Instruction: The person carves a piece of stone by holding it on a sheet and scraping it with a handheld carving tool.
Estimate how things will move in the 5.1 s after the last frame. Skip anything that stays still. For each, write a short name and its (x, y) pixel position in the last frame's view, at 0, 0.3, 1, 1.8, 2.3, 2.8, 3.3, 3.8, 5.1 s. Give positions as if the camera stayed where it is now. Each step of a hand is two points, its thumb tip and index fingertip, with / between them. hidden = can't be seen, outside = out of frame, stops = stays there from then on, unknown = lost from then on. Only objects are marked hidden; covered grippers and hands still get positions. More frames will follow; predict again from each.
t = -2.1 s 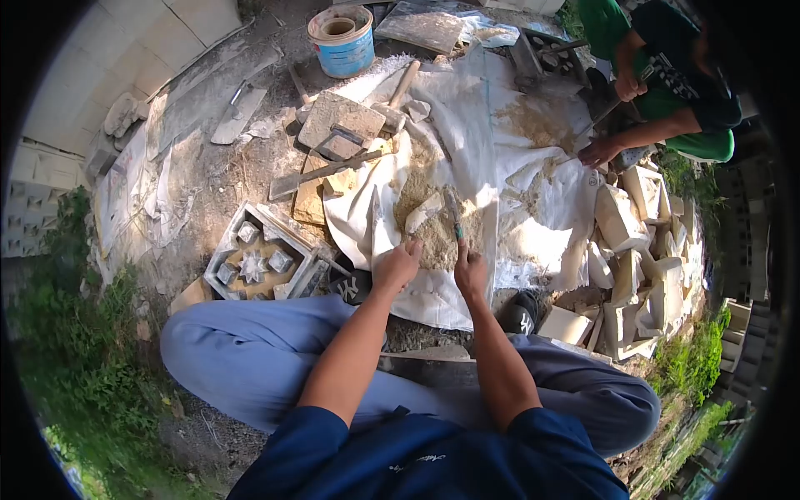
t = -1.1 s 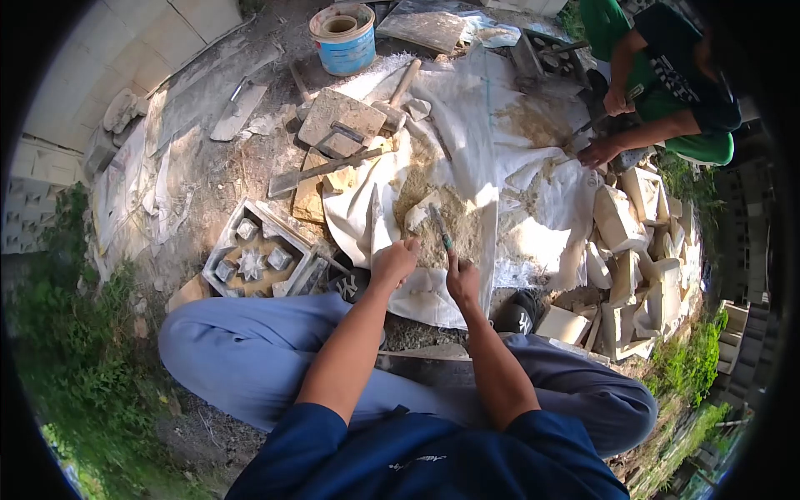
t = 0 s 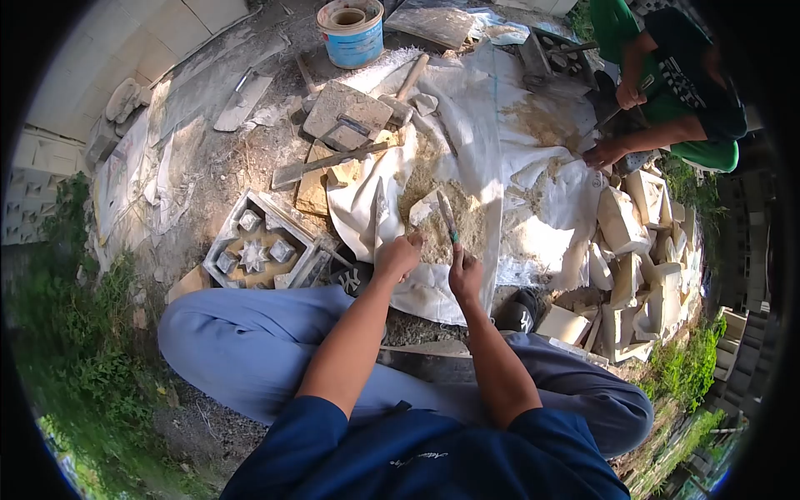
green-handled carving tool: (450, 225) (445, 240) (454, 226) (471, 210) (475, 207) (476, 208) (470, 213) (465, 219) (472, 210)
pale stone piece: (424, 209) (428, 208) (433, 205) stops
left hand: (422, 237)/(410, 263) (424, 233)/(412, 258) (423, 234)/(413, 243) (424, 233)/(413, 243) (427, 233)/(415, 244) (427, 234)/(414, 249) (428, 233)/(420, 242) (429, 233)/(420, 248) (428, 233)/(412, 252)
right hand: (454, 246)/(455, 266) (454, 254)/(457, 278) (463, 241)/(466, 267) (472, 230)/(467, 255) (476, 228)/(471, 251) (478, 232)/(472, 255) (470, 236)/(470, 264) (470, 238)/(469, 262) (472, 233)/(466, 256)

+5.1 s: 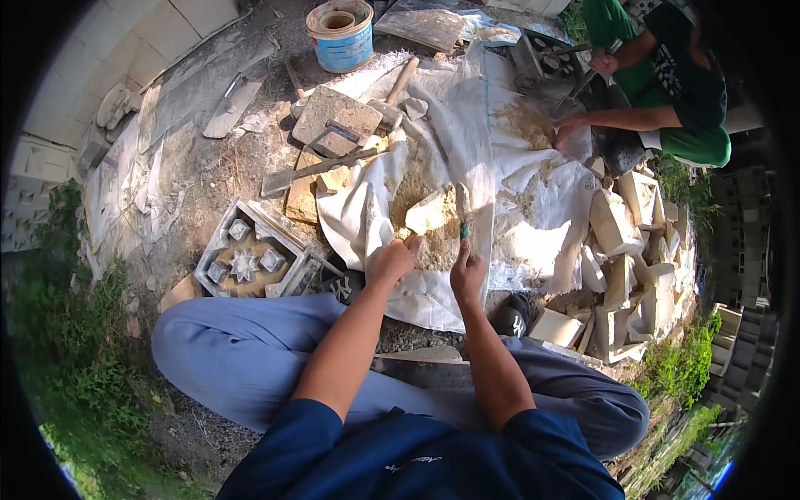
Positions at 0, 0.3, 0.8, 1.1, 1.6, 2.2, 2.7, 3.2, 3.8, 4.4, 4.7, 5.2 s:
green-handled carving tool: (462, 216) (444, 236) (442, 242) (453, 222) (459, 230) (489, 236) (488, 234) (487, 235) (456, 231) (453, 231) (442, 242) (439, 247)
pale stone piece: (429, 212) (426, 212) (425, 212) (426, 214) (431, 209) (446, 203) (444, 220) (445, 219) (435, 225) (429, 227) stops
left hand: (418, 240)/(402, 259) (421, 241)/(407, 262) (418, 239)/(411, 252) (417, 242)/(404, 259) (419, 238)/(404, 254) (430, 224)/(419, 222) (430, 239)/(414, 242) (428, 255)/(412, 258) (427, 262)/(413, 265) (425, 257)/(415, 265) stops
right hand: (463, 240)/(457, 262) (451, 251)/(451, 274) (446, 257)/(448, 280) (454, 246)/(449, 267) (464, 251)/(461, 277) (492, 256)/(479, 278) (491, 255)/(475, 277) (490, 254)/(475, 276) (458, 258)/(454, 275) (450, 254)/(448, 266) (449, 264)/(447, 287) (444, 271)/(442, 294)

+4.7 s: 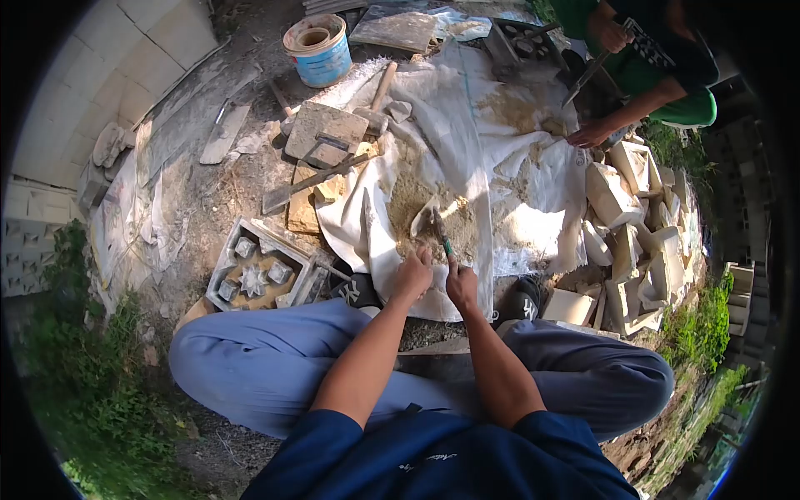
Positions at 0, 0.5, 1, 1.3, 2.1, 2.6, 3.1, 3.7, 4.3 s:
green-handled carving tool: (442, 235) (440, 241) (444, 246) (475, 196) (486, 222) (485, 223) (457, 235) (470, 212) (460, 210)
pale stone piece: (425, 219) (424, 217) (425, 215) (429, 217) (455, 197) (457, 210) (427, 214) stops
left hand: (430, 251)/(423, 262) (429, 248)/(421, 263) (428, 250)/(419, 263) (426, 250)/(417, 259) (447, 223)/(431, 226) (450, 236)/(434, 236) (421, 248)/(404, 253) (423, 246)/(408, 245) (421, 245)/(409, 245)
right hand: (451, 256)/(453, 278) (448, 263)/(450, 286) (446, 263)/(449, 285) (475, 224)/(471, 250) (488, 243)/(480, 265) (486, 240)/(479, 265) (465, 252)/(471, 275) (472, 235)/(470, 260) (465, 232)/(464, 255)

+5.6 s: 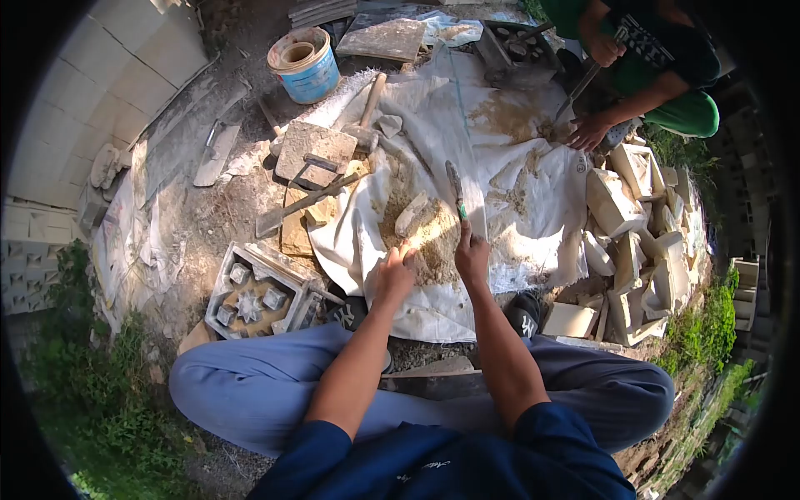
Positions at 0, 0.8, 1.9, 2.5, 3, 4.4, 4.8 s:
green-handled carving tool: (458, 196) (444, 216) (440, 228) (447, 230) (449, 230) (465, 233) (454, 248)
right hand: (465, 222)/(462, 244) (452, 229)/(459, 253) (449, 243)/(457, 264) (456, 245)/(462, 270) (458, 245)/(464, 270) (470, 253)/(472, 279) (460, 266)/(469, 290)

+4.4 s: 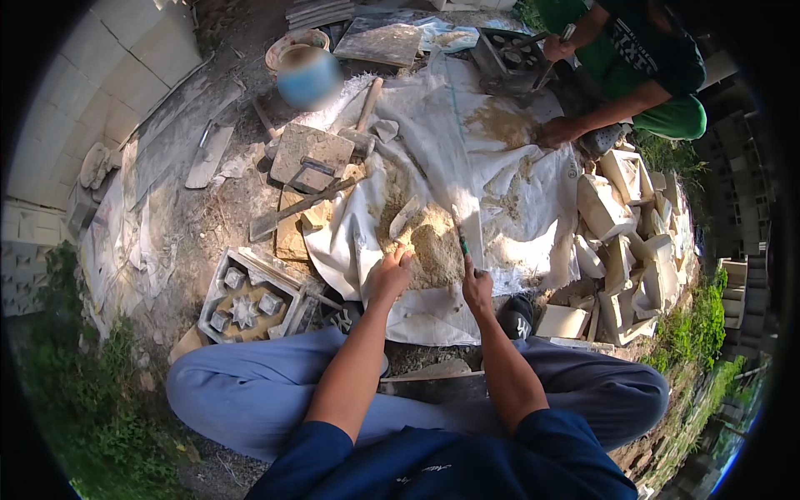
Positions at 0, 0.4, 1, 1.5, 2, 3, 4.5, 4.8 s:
green-handled carving tool: (461, 237) (450, 252) (447, 244) (444, 245) (476, 258) (457, 295) (443, 276) (453, 267)
pale stone piece: (405, 220) (404, 220) (404, 220) (403, 221) (406, 220) (406, 246) (423, 246) (423, 250)
left hand: (408, 252)/(399, 255) (409, 252)/(401, 263) (408, 250)/(399, 264) (410, 251)/(401, 260) (411, 249)/(401, 264) (407, 280)/(393, 290) (420, 283)/(412, 280) (421, 284)/(411, 282)
right hand: (466, 257)/(468, 282) (456, 270)/(464, 293) (459, 258)/(465, 283) (451, 257)/(460, 281) (489, 277)/(495, 301) (462, 314)/(456, 338) (450, 297)/(454, 321) (458, 294)/(459, 319)

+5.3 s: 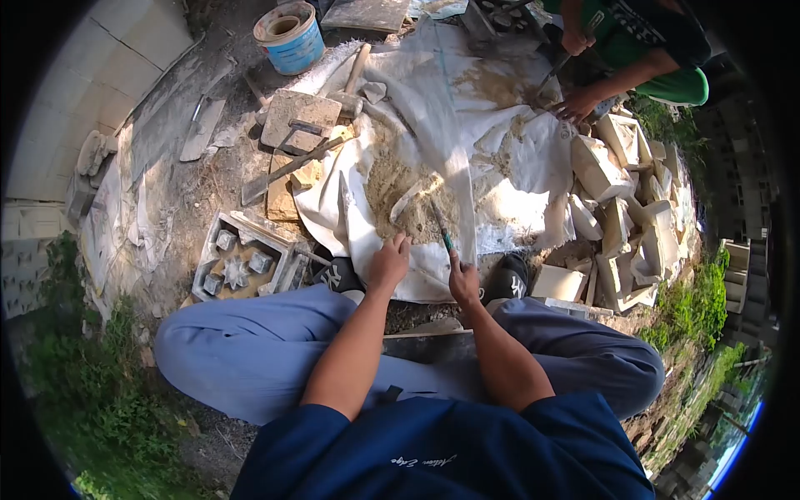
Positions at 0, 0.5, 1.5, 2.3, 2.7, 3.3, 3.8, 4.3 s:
pale stone piece: (411, 204) (412, 203) (412, 201) (411, 197) (413, 197) (413, 198) (409, 221) (408, 223)
left hand: (408, 238)/(402, 233) (409, 238)/(401, 237) (407, 241)/(400, 242) (405, 238)/(392, 244) (406, 239)/(395, 246) (407, 237)/(397, 248) (411, 255)/(399, 259) (413, 253)/(399, 259)
right hand: (450, 252)/(455, 278) (452, 249)/(455, 273) (452, 240)/(450, 262) (444, 254)/(450, 277) (456, 249)/(459, 274) (455, 245)/(449, 271) (443, 243)/(440, 265) (439, 245)/(436, 261)

